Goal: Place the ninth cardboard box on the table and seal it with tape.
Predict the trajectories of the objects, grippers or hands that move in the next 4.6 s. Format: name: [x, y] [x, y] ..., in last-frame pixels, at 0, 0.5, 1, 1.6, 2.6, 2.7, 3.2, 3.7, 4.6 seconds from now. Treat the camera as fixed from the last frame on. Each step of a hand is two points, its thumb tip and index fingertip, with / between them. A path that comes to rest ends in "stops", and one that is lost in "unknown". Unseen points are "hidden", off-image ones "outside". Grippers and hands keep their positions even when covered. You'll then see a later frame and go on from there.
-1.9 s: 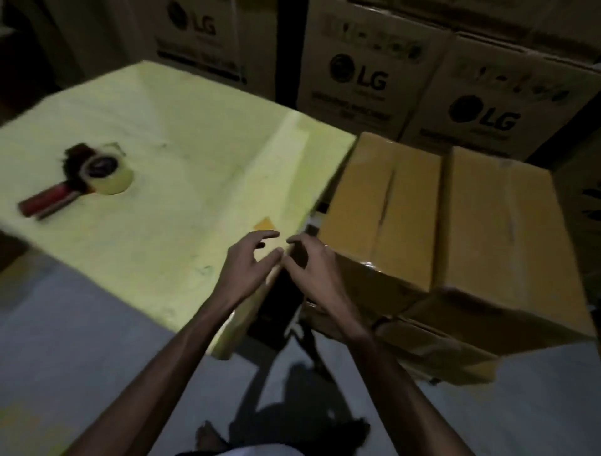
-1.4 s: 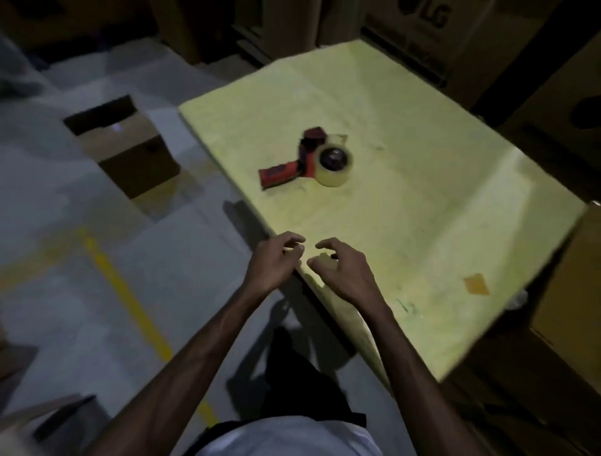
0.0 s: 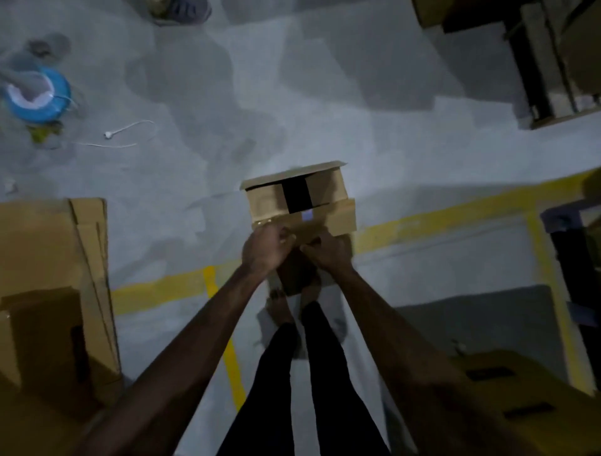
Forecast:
cardboard box with small white label: [300, 207] [298, 210] [307, 222] [433, 226] hidden hidden outside outside outside
left hand: [293, 237]/[290, 233] [282, 194]/[283, 177] [271, 190]/[267, 193] [377, 208]/[373, 215] unknown

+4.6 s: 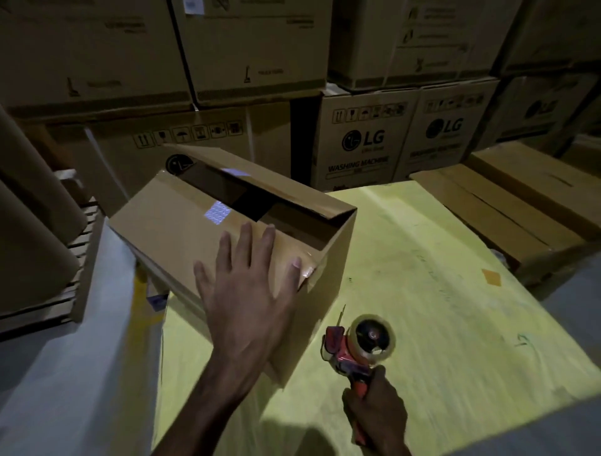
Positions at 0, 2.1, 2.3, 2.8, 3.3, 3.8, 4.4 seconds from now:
cardboard box with small white label: [246, 254] [252, 278] [252, 278] [261, 264] [251, 268] stops
red tape dispenser with clear tape roll: [359, 355] hidden hidden [252, 140] [233, 141] [240, 132] [207, 150]

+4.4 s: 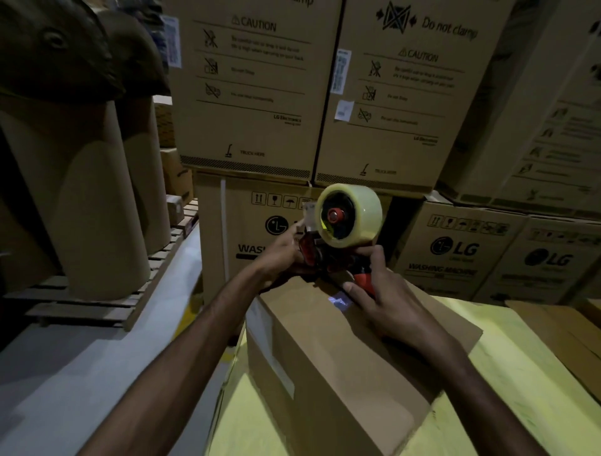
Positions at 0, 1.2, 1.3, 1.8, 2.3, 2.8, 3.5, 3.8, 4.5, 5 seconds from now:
cardboard box with small white label: [352, 367] [341, 352] [341, 352] [341, 352] [341, 352] [350, 363] [344, 372] [341, 378] [348, 382] [338, 370]
red tape dispenser with clear tape roll: [342, 239] [340, 254] [337, 255] [332, 256] [330, 256] [313, 236] [312, 253] [331, 270] [342, 281] [389, 313]
left hand: [313, 257]/[310, 220] [291, 237]/[284, 208] [290, 240]/[283, 212] [293, 261]/[294, 247] [287, 262]/[289, 254] [286, 255]/[285, 268] [285, 261]/[284, 274] [287, 258]/[273, 276] [303, 277]/[314, 263] [310, 273]/[317, 256]
right hand: [344, 284]/[354, 251] [352, 302]/[356, 273] [348, 302]/[352, 273] [345, 304]/[348, 272] [344, 302]/[347, 271] [332, 251]/[329, 234] [337, 264]/[325, 245] [357, 274]/[344, 249] [367, 283]/[346, 255] [428, 329]/[410, 300]

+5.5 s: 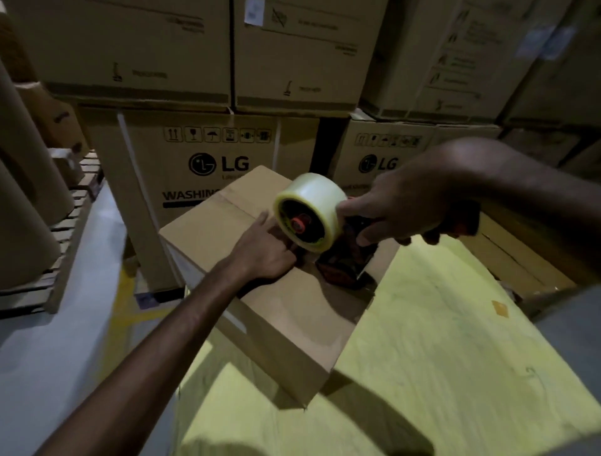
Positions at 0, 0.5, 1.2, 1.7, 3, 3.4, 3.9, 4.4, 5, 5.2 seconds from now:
cardboard box with small white label: [280, 280] [304, 293] [327, 309] [332, 308] [323, 289] [313, 284] [314, 282] [324, 288] [313, 286] [306, 283]
red tape dispenser with clear tape roll: [329, 230] [342, 227] [393, 267] [409, 274] [385, 330] [386, 329] [378, 391] [414, 378] stops
left hand: [302, 247]/[309, 236] [308, 236]/[306, 233] [351, 269]/[348, 260] [353, 256]/[353, 232] [369, 281]/[375, 252] [368, 276]/[374, 247] [383, 282]/[388, 253] [390, 301]/[397, 249] [384, 266]/[390, 247] [378, 260]/[383, 245]
right hand: [359, 239]/[346, 231] [389, 250]/[361, 226] [461, 302]/[426, 272] [468, 337]/[452, 305] [408, 382]/[411, 362] [403, 381]/[407, 365] [386, 423]/[386, 412] [408, 404]/[412, 395] [362, 318]/[384, 230] [360, 312]/[367, 230]

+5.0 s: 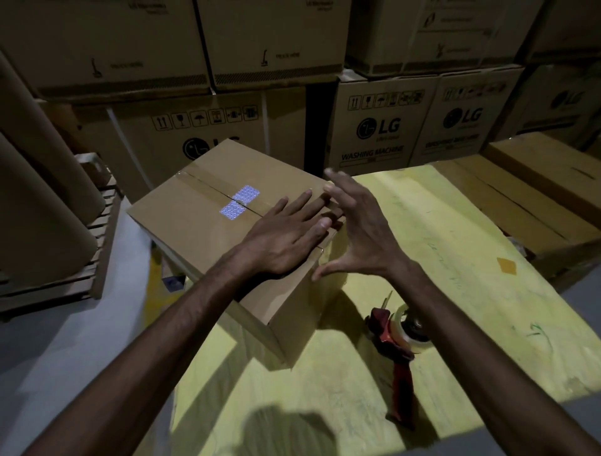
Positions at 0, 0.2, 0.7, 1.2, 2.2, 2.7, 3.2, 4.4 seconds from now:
cardboard box with small white label: [249, 244] [247, 243] [247, 233] [310, 200] hidden hidden [361, 188] [361, 188]
red tape dispenser with clear tape roll: [399, 343] [399, 343] [399, 343] [399, 343] [399, 343] [399, 343] hidden [399, 275]
left hand: [326, 221]/[341, 204] [323, 217]/[336, 203] [236, 243]/[183, 226] [265, 190]/[259, 165] unknown
right hand: [310, 274]/[328, 185] [312, 270]/[316, 188] [310, 266]/[321, 199] [325, 233]/[348, 215] unknown

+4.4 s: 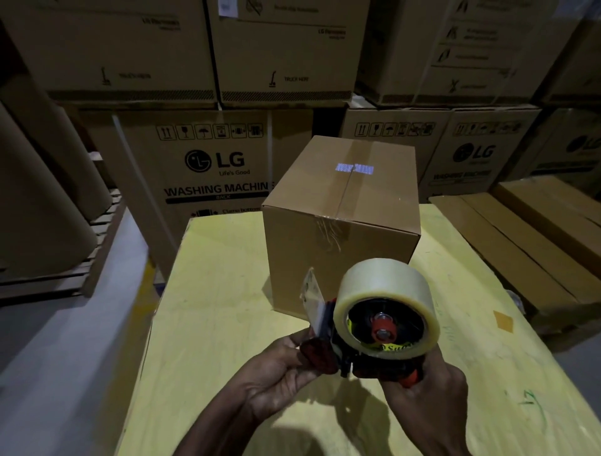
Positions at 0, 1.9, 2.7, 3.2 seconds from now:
cardboard box with small white label: [343, 221] [343, 221] [343, 221] [335, 236]
red tape dispenser with clear tape roll: [371, 331] [300, 151] [307, 167] [296, 171]
left hand: [329, 376]/[339, 344] [252, 191]/[257, 194] [265, 206]/[260, 207] [285, 228]/[278, 195]
right hand: [379, 375]/[394, 346] [352, 174]/[330, 147] [360, 191]/[334, 162] [352, 185]/[313, 158]

